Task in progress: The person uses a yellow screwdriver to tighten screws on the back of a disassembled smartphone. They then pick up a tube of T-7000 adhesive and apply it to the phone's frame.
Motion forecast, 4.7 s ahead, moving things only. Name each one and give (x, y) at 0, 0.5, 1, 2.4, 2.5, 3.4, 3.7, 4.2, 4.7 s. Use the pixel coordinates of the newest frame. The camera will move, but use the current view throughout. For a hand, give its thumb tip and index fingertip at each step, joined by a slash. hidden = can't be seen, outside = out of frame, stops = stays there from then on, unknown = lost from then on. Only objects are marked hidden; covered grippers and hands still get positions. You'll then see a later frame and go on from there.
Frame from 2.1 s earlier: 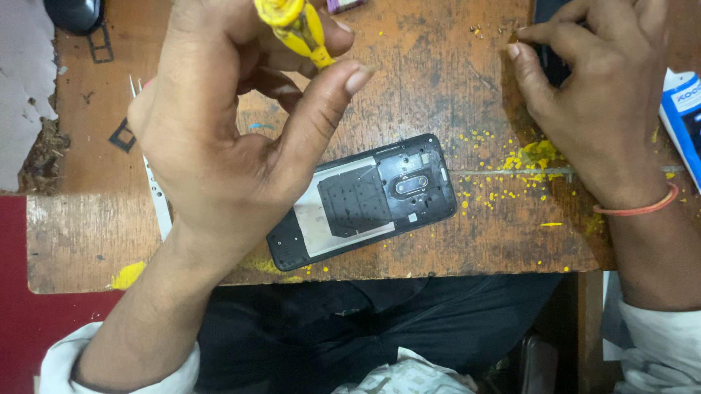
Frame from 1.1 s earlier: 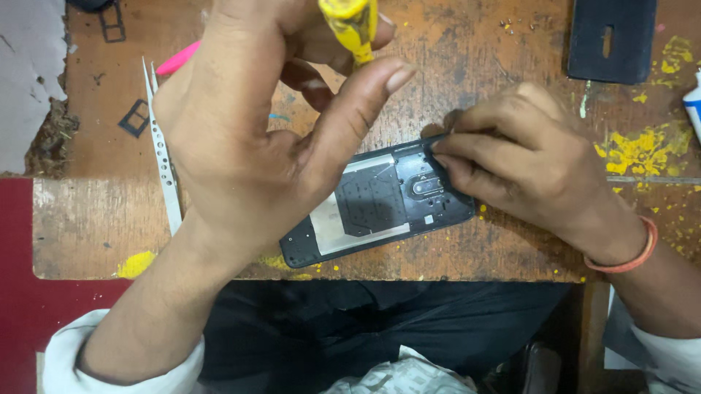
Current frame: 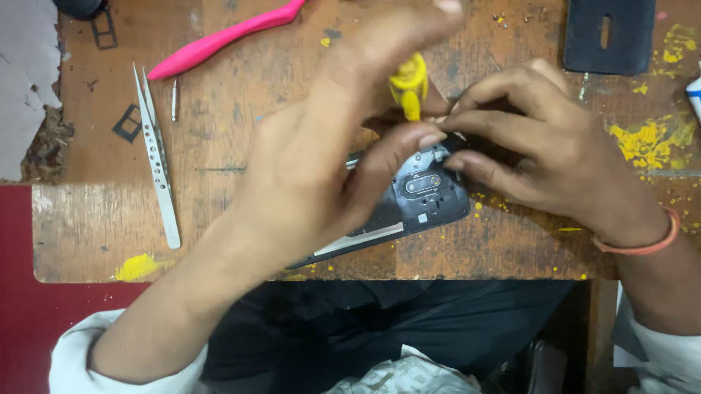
yellow screwdriver: (410, 88) (415, 80) (416, 79) (448, 141) (450, 146) (508, 119) (500, 131) (486, 152) (477, 138)
left hand: (425, 120)/(406, 38) (449, 115)/(442, 36) (453, 115)/(449, 40) (487, 133)/(519, 72) (494, 137)/(518, 85) (497, 147)/(548, 104) (508, 140)/(558, 106) (508, 196)/(548, 129) (497, 142)/(540, 108)
right hand: (452, 170)/(448, 125) (452, 209)/(439, 129) (450, 208)/(440, 134) (459, 144)/(459, 118) (490, 132)/(490, 103) (559, 65)/(567, 54) (556, 61)/(564, 49) (553, 56)/(561, 48) (563, 89)/(577, 85)

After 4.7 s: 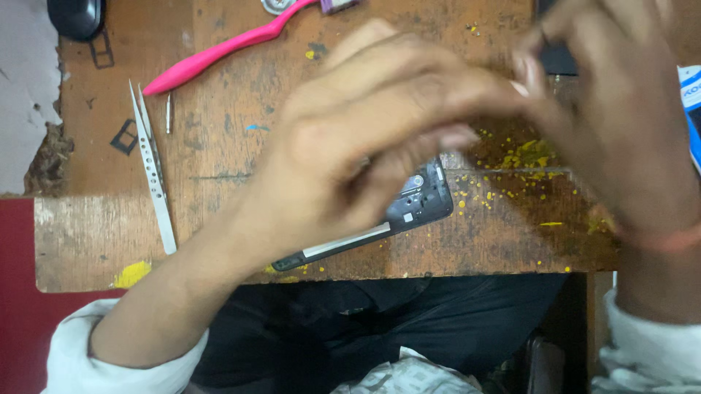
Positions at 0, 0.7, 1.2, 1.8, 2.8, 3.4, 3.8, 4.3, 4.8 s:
yellow screwdriver: (440, 134) (430, 117) (455, 126) (460, 151) (438, 95) hidden hidden hidden hidden
left hand: (461, 136)/(493, 102) (460, 162)/(486, 110) (450, 154)/(481, 110) (457, 170)/(484, 126) (434, 127)/(450, 31) (473, 220)/(516, 147) (483, 249)/(510, 167) (496, 239)/(542, 176) (532, 256)/(594, 199)
right hand: (536, 78)/(547, 73) (457, 214)/(472, 209) (458, 213)/(469, 204) (455, 212)/(471, 185) (455, 237)/(462, 208) (454, 229)/(476, 207) (455, 226)/(479, 209) (464, 230)/(494, 208) (464, 235)/(486, 219)

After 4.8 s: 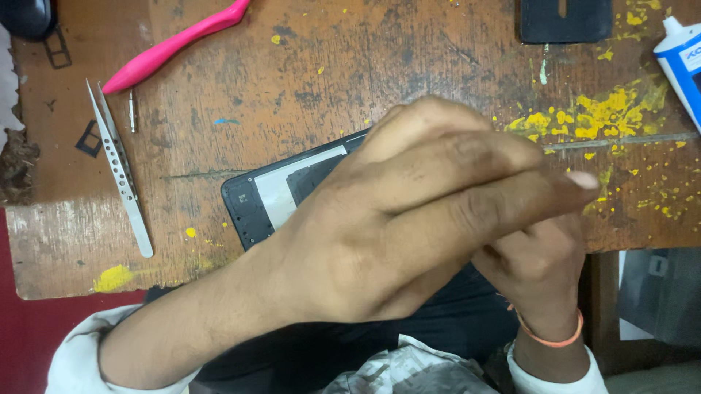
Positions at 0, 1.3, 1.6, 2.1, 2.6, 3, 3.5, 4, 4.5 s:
yellow screwdriver: hidden (462, 212) hidden hidden hidden hidden (271, 60) (203, 20) (217, 34)
left hand: (495, 260)/(559, 199) (509, 276)/(568, 240) (476, 274)/(557, 243) (475, 247)/(540, 200) (465, 243)/(549, 198) (470, 232)/(545, 207) (301, 97)/(272, 25) (223, 74)/outside (230, 83)/(198, 45)
right hand: (447, 220)/(469, 203) (459, 237)/(486, 191) (467, 211)/(490, 178) (453, 217)/(471, 202) (449, 221)/(464, 203) (446, 215)/(474, 199) (502, 78)/(511, 63) outside outside

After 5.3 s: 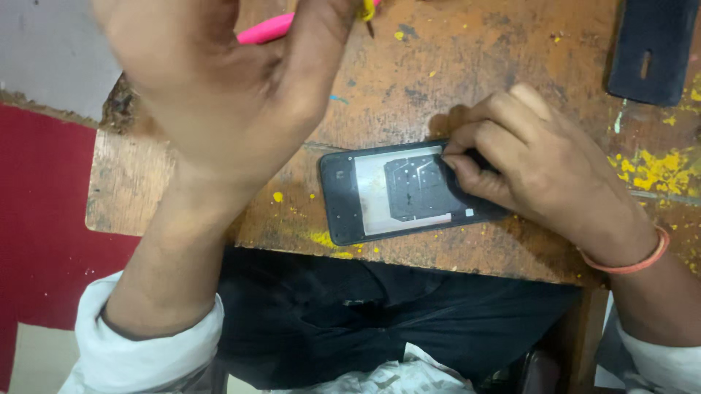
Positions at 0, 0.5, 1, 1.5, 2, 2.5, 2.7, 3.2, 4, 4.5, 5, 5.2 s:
yellow screwdriver: (368, 11) (366, 25) (367, 39) (367, 45) (363, 57) (366, 58) hidden hidden hidden hidden hidden hidden
left hand: (321, 3)/outside (315, 22)/(326, 4) (331, 31)/outside (330, 26)/(342, 4) (327, 34)/(339, 12) (329, 38)/(336, 12) (331, 37)/(338, 11) (323, 35)/(334, 14) (329, 27)/(342, 14) (339, 40)/(357, 31) stops
right hand: (450, 167)/(461, 151) (456, 161)/(463, 139) (444, 173)/(438, 150) (443, 167)/(448, 145) (453, 165)/(448, 143) (469, 169)/(454, 149) (463, 170)/(457, 149) (458, 178)/(457, 154) (460, 182)/(451, 154) (460, 187)/(442, 163) (442, 177)/(445, 158) (447, 175)/(449, 155)

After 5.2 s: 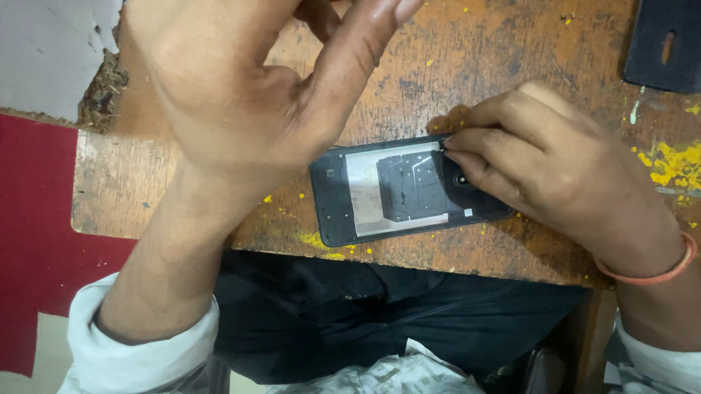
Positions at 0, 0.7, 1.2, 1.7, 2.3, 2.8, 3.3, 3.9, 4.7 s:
left hand: (354, 17)/(374, 3) (360, 18)/outside outside outside outside (374, 13)/outside (369, 20)/outside (370, 20)/outside (382, 23)/(385, 0)
right hand: (456, 166)/(459, 144) (460, 168)/(461, 145) (479, 162)/(455, 131) (467, 159)/(458, 130) (461, 168)/(455, 143) (470, 185)/(462, 160) (460, 188)/(464, 150) (453, 189)/(461, 162) (457, 239)/(469, 218)

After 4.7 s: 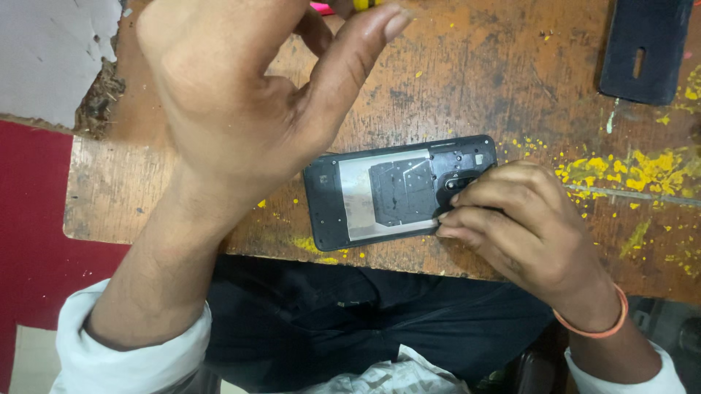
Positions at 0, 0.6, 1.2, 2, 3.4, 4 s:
yellow screwdriver: (365, 4) (456, 120) (481, 168) hidden hidden hidden
left hand: (353, 35)/(355, 14) (467, 155)/(480, 96) (483, 188)/(513, 139) (486, 222)/(529, 172) (483, 255)/(547, 232) (500, 277)/(529, 229)
right hand: (441, 239)/(452, 218) (437, 263)/(437, 227) (435, 255)/(442, 226) (439, 246)/(454, 224) (443, 247)/(462, 223) (451, 235)/(480, 190)

